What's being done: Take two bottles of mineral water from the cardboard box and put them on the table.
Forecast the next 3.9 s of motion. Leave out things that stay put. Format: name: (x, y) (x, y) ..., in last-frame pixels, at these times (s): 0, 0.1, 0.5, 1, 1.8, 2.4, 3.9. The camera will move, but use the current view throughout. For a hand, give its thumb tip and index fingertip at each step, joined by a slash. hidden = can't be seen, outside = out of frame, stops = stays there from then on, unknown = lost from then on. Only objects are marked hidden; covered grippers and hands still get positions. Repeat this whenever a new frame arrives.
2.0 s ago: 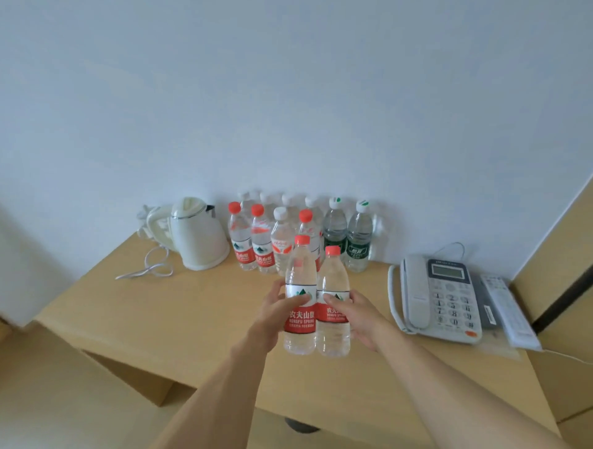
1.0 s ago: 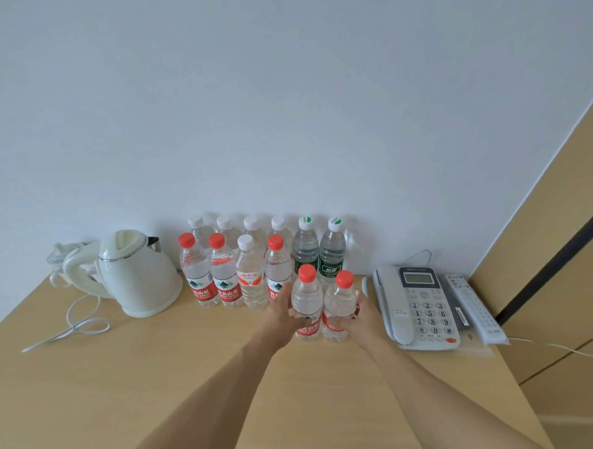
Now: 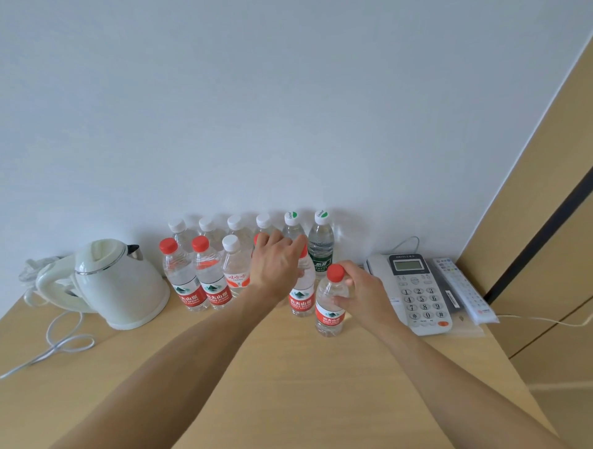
red-capped water bottle with red and white label: (302, 282) (301, 277) (299, 272) (294, 272) (294, 272) (294, 272) (296, 265)
red-capped water bottle with red and white label: (331, 302) (331, 301) (332, 295) (321, 276) (323, 273) (323, 273) (327, 260)
left hand: (302, 272)/(297, 248) (301, 263)/(296, 240) (301, 256)/(296, 237) (295, 247)/(296, 234) (295, 248)/(293, 238) (297, 247)/(292, 239) (422, 258)/(417, 242)
right hand: (333, 300)/(333, 275) (334, 300)/(334, 275) (333, 293)/(336, 272) (324, 271)/(324, 247) (325, 267)/(333, 248) (325, 268)/(333, 251) (455, 287)/(467, 274)

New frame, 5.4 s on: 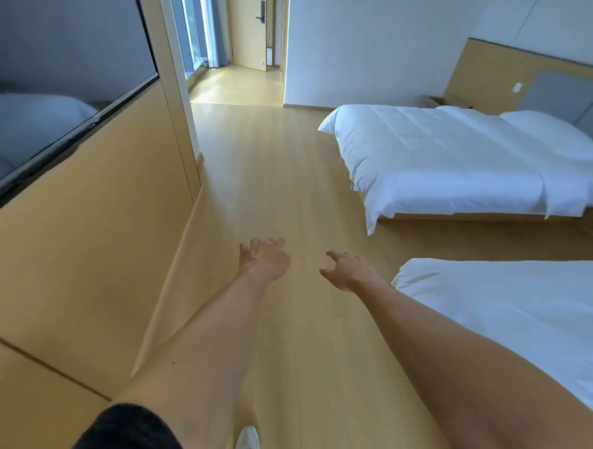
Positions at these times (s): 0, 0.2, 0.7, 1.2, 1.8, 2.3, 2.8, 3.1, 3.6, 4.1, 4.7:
left hand: (280, 252)/(279, 245) (268, 223)/(268, 219) (276, 192)/(274, 186) (289, 153)/(285, 151) (295, 127)/(292, 126) (289, 104)/(288, 104) (288, 91)/(286, 92) (291, 86)/(288, 86) (291, 79)/(290, 80) (285, 72)/(284, 74) (293, 63)/(292, 64)
right hand: (322, 267)/(330, 251) (311, 237)/(321, 225) (306, 199)/(315, 189) (314, 160)/(319, 154) (313, 133)/(319, 130) (305, 110)/(311, 108) (301, 98)/(305, 96) (303, 92)/(306, 91) (302, 83)/(305, 82) (296, 73)/(300, 73) (301, 68)/(304, 69)

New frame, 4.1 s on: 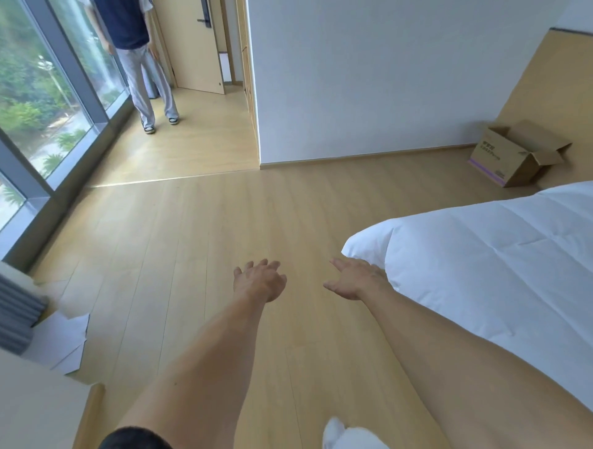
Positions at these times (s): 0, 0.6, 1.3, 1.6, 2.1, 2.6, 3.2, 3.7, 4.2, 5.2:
left hand: (282, 273)/(277, 261) (289, 179)/(284, 176) (320, 135)/(320, 135) (331, 118)/(334, 120) (357, 108)/(359, 109) (399, 100)/(400, 102) (434, 90)/(436, 92) (454, 86)/(457, 88) (482, 80)/(484, 83) (526, 83)/(528, 87)
right hand: (325, 280)/(332, 257) (314, 193)/(319, 183) (337, 144)/(345, 141) (344, 124)/(354, 124) (368, 116)/(377, 116) (407, 109)/(416, 110) (441, 98)/(452, 100) (460, 90)/(470, 91) (489, 85)/(499, 88) (532, 85)/(542, 89)

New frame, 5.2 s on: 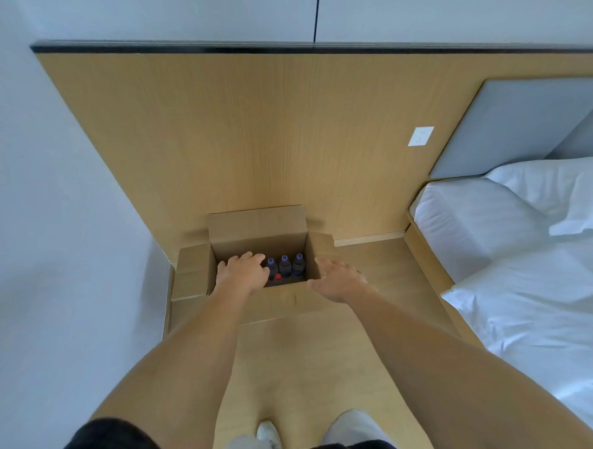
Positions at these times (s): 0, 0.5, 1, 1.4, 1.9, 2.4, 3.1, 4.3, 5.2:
white-capped water bottle with green label: (227, 282) (227, 282) (227, 282) (227, 282) (227, 282) (244, 280) (260, 293) (264, 190) (293, 154)
small red-capped water bottle with red label: (278, 278) (278, 278) (278, 278) (278, 278) (278, 278) (278, 278) (278, 283) (287, 194) (318, 171)
left hand: (262, 266)/(261, 257) (234, 238)/(232, 234) (237, 236)/(234, 235) (244, 258)/(241, 259) (235, 285)/(230, 276) (244, 280)/(243, 278) (256, 299)/(258, 287) (269, 177)/(270, 190) (303, 149)/(302, 158)
right hand: (310, 280)/(318, 257) (272, 242)/(280, 228) (268, 237)/(274, 231) (265, 258)/(270, 253) (272, 276)/(275, 269) (277, 283)/(280, 273) (277, 289)/(277, 279) (281, 179)/(281, 195) (315, 152)/(314, 169)

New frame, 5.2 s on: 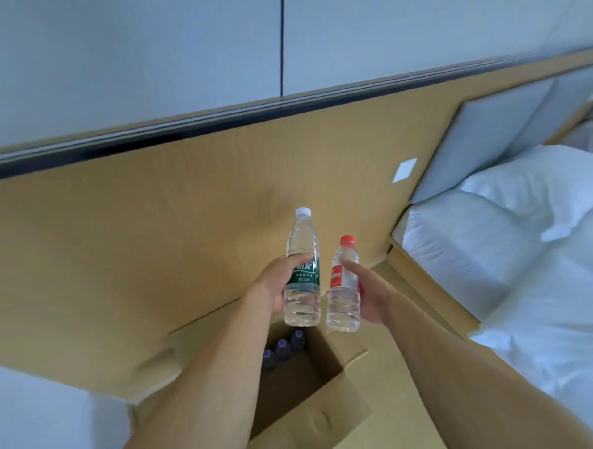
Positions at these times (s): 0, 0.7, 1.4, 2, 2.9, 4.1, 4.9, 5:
white-capped water bottle with green label: (302, 270) (430, 316) outside hidden hidden hidden hidden hidden
small red-capped water bottle with red label: (345, 285) (476, 353) outside hidden hidden hidden hidden hidden
left hand: (316, 261)/(314, 268) (448, 317)/(441, 315) outside unknown
right hand: (336, 262)/(331, 276) (483, 335)/(460, 334) outside unknown

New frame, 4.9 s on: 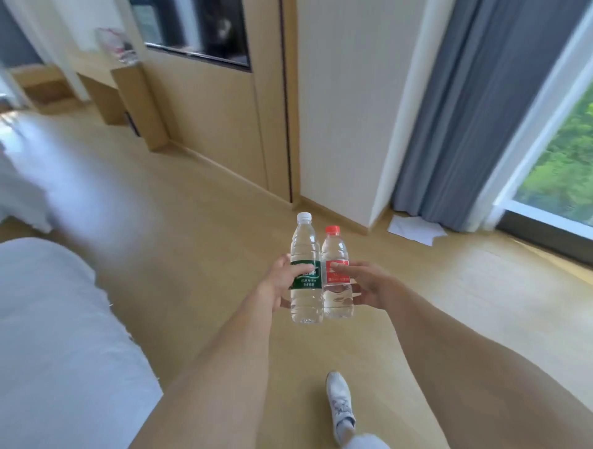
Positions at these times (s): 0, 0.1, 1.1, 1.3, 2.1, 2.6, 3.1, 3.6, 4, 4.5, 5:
white-capped water bottle with green label: (306, 271) (291, 251) (184, 159) (169, 149) (117, 119) (99, 108) (73, 93) (56, 87) (43, 78) (35, 70) (32, 60)
small red-capped water bottle with red label: (336, 273) (320, 250) (204, 156) (187, 145) (133, 116) (114, 106) (87, 92) (70, 87) (56, 78) (48, 71) (44, 62)
left hand: (314, 269)/(306, 263) (299, 247)/(290, 244) (188, 155)/(182, 159) (172, 145)/(167, 148) (118, 114)/(113, 118) (101, 104)/(97, 108) (74, 90)/(71, 92) (58, 83)/(54, 86) (45, 74)/(41, 78) (37, 67)/(34, 70) (32, 58)/(32, 59)
right hand: (327, 269)/(328, 272) (311, 247)/(313, 251) (196, 154)/(199, 160) (179, 142)/(183, 149) (127, 113)/(129, 119) (108, 104)/(111, 109) (81, 89)/(85, 94) (64, 84)/(68, 89) (50, 75)/(53, 80) (43, 68)/(46, 73) (39, 59)/(43, 64)

